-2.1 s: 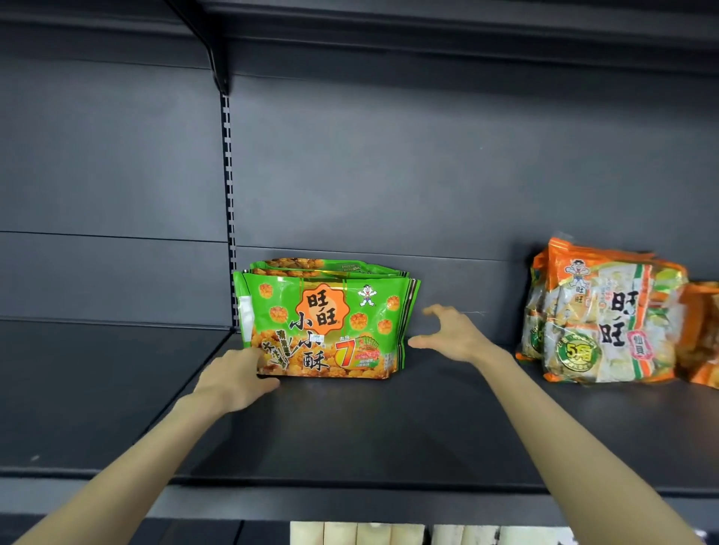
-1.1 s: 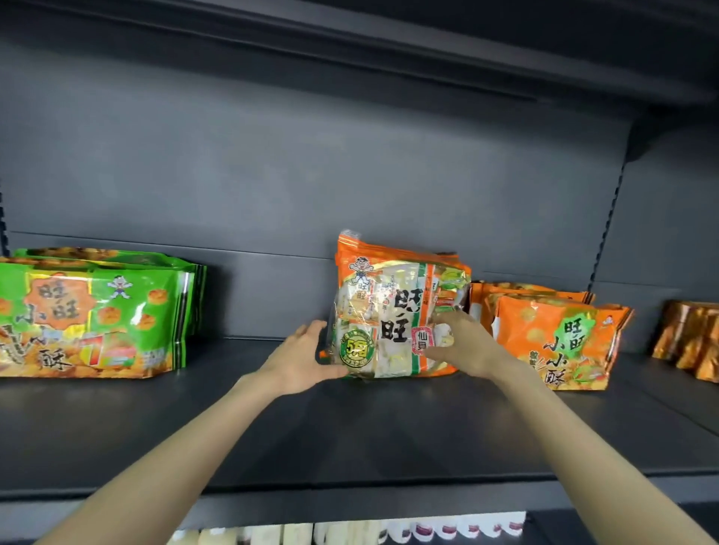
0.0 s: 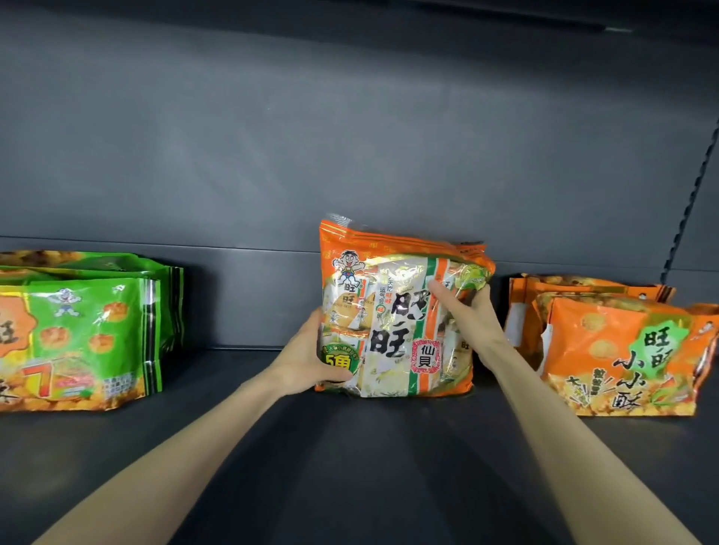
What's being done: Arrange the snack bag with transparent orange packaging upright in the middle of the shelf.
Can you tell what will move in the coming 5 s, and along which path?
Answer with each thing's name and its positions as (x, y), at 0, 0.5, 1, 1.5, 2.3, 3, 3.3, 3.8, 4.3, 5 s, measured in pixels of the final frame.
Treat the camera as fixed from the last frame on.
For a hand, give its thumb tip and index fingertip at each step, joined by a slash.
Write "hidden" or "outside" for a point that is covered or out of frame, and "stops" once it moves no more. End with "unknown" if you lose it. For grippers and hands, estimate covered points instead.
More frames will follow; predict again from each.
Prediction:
clear and orange rice cracker bags: (401, 312) (335, 313) (317, 310) (305, 308) (289, 303) (299, 304) (303, 305) (301, 305) (299, 305) (293, 307)
left hand: (353, 374)/(339, 311) (301, 386)/(275, 303) (284, 376)/(248, 298) (256, 383)/(232, 305) (230, 390)/(203, 312) (237, 388)/(208, 311) (237, 391)/(213, 312) (240, 388)/(214, 313) (238, 359)/(214, 311) (208, 384)/(190, 383)
right hand: (427, 284)/(456, 277) (350, 291)/(379, 271) (334, 273)/(365, 269) (319, 313)/(358, 279) (301, 341)/(351, 279) (311, 357)/(360, 281) (314, 360)/(356, 285) (316, 358)/(364, 284) (312, 370)/(364, 290) (341, 370)/(376, 320)

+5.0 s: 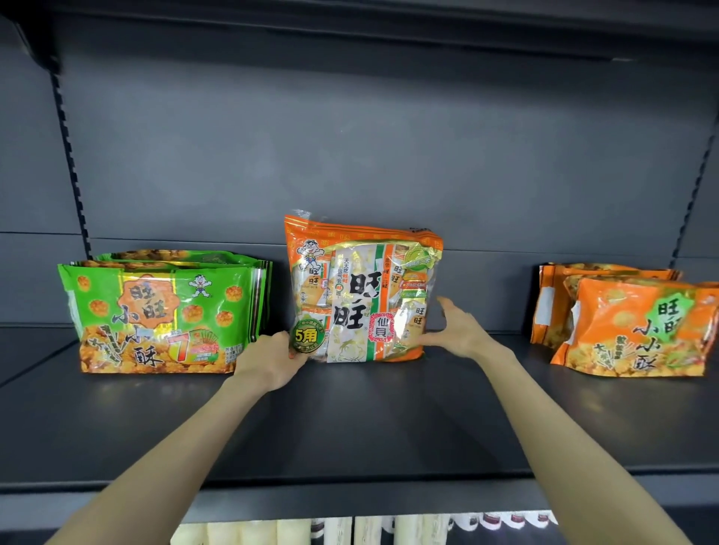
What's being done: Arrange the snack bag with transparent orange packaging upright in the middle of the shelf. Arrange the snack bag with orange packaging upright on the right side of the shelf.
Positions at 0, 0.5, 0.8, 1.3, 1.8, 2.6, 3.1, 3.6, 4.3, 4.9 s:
orange snack bags: (635, 323) (635, 323) (635, 323) (613, 323) (593, 328) (572, 327) (524, 324) (528, 321) (532, 319) (535, 317)
left hand: (307, 350)/(289, 352) (430, 315)/(416, 287) (537, 311)/(515, 279) (641, 333)/(581, 286) (619, 334)/(558, 291) (620, 331)/(560, 308) (536, 349)/(506, 311) (521, 357)/(505, 325) (522, 344)/(469, 297) (517, 338)/(477, 309)
right hand: (412, 338)/(434, 300) (504, 305)/(507, 275) (613, 296)/(606, 263) (703, 307)/(700, 265) (690, 318)/(716, 281) (654, 312)/(652, 284) (592, 309)/(600, 283) (583, 342)/(625, 290) (571, 338)/(620, 266) (564, 332)/(599, 264)

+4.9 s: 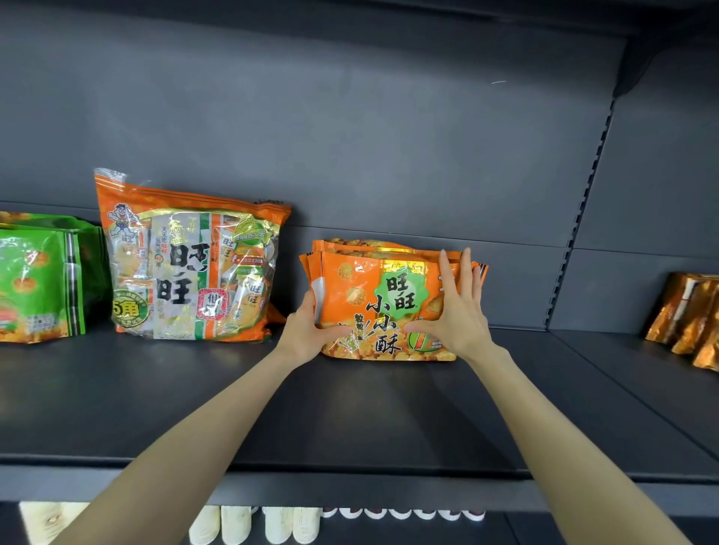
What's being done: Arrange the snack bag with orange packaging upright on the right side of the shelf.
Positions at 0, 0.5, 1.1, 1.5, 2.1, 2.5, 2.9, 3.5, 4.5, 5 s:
clear and orange rice cracker bags: (192, 262) (192, 262) (192, 262) (192, 262) (192, 262) (192, 262) (192, 262) (192, 262) (229, 267) (240, 269)
left hand: (351, 324)/(324, 291) (344, 327)/(331, 304) (346, 333)/(330, 295) (344, 333)/(334, 299) (336, 329)/(314, 303) (337, 335)/(312, 302) (324, 326)/(303, 291) (143, 322)/(109, 283) (156, 316)/(149, 286) (156, 316)/(150, 286)
right hand: (401, 319)/(445, 248) (399, 323)/(441, 252) (400, 320)/(442, 250) (399, 322)/(440, 252) (409, 326)/(449, 250) (424, 328)/(449, 258) (409, 316)/(425, 256) (244, 300)/(266, 259) (218, 309)/(260, 287) (223, 309)/(263, 288)

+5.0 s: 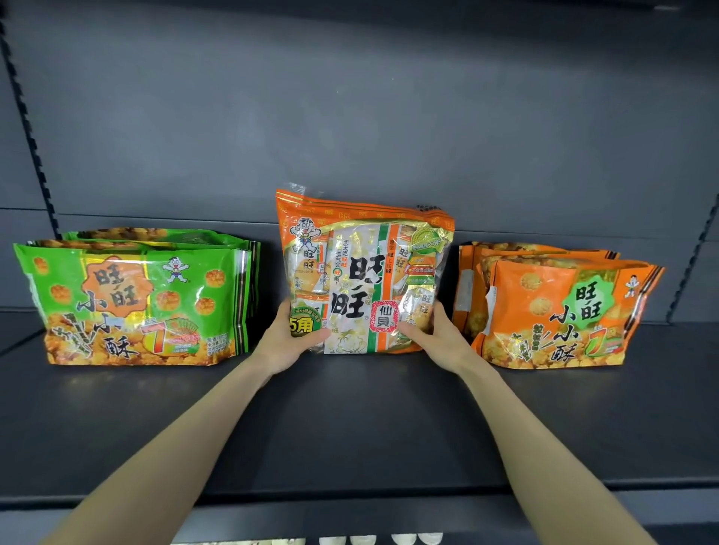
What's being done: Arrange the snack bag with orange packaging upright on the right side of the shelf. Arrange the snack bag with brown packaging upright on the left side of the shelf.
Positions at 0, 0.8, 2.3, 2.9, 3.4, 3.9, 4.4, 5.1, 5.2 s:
left hand: (328, 331)/(304, 298) (313, 338)/(296, 328) outside outside outside outside outside outside outside
right hand: (397, 321)/(419, 296) (431, 352)/(440, 316) outside outside outside outside outside outside outside

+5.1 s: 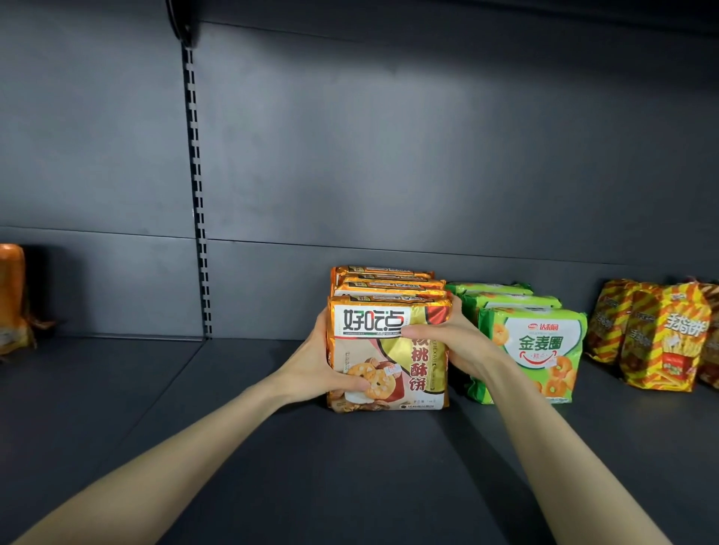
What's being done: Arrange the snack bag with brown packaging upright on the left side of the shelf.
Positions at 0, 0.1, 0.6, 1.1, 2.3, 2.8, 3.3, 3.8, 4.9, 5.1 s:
brown walnut cookie packs: (389, 344) (388, 343) (350, 342) (288, 339) (263, 337) (261, 338) (259, 336) (261, 337) (248, 338) (243, 339)
left hand: (370, 383)/(348, 305) (369, 382)/(346, 306) (328, 382)/(309, 305) (250, 384)/(242, 309) (217, 393)/(208, 316) (209, 391)/(212, 335) (209, 380)/(203, 345) (208, 384)/(202, 312) (191, 384)/(148, 394) (207, 372)/(174, 380)
right hand: (399, 342)/(429, 290) (399, 340)/(426, 290) (355, 341)/(388, 287) (283, 331)/(325, 284) (254, 365)/(287, 298) (257, 368)/(285, 295) (253, 364)/(278, 306) (263, 363)/(313, 281) (280, 369)/(309, 321) (317, 365)/(339, 318)

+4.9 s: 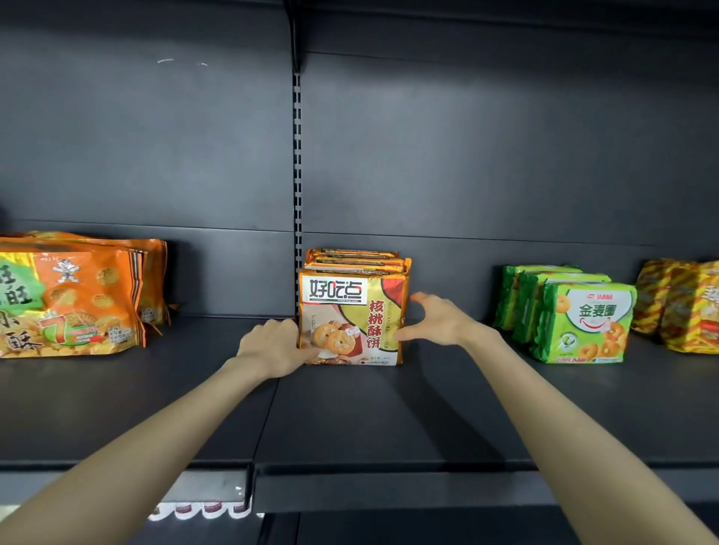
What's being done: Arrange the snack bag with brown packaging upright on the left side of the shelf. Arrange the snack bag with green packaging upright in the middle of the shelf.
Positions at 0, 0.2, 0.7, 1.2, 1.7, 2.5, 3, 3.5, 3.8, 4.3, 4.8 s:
green ring biscuit packs: (575, 317) (575, 317) (575, 317) (582, 318) (560, 321) (551, 318) (546, 318) (547, 318) (520, 318) (479, 314) (472, 314)
left hand: (322, 345)/(293, 351) (345, 332)/(323, 337) (533, 312)/(507, 270) (602, 346)/(554, 295) (581, 346)/(544, 293) (574, 346)/(538, 281) (563, 348)/(528, 301) (559, 348)/(533, 307) (532, 349)/(503, 308) (485, 345)/(462, 305) (472, 344)/(454, 304)
right hand: (393, 331)/(404, 296) (426, 327)/(432, 292) (585, 307)/(577, 269) (643, 328)/(627, 281) (607, 332)/(620, 271) (593, 338)/(580, 292) (594, 324)/(571, 290) (597, 309)/(584, 293) (568, 309)/(557, 293) (516, 305)/(504, 288) (506, 302)/(499, 288)

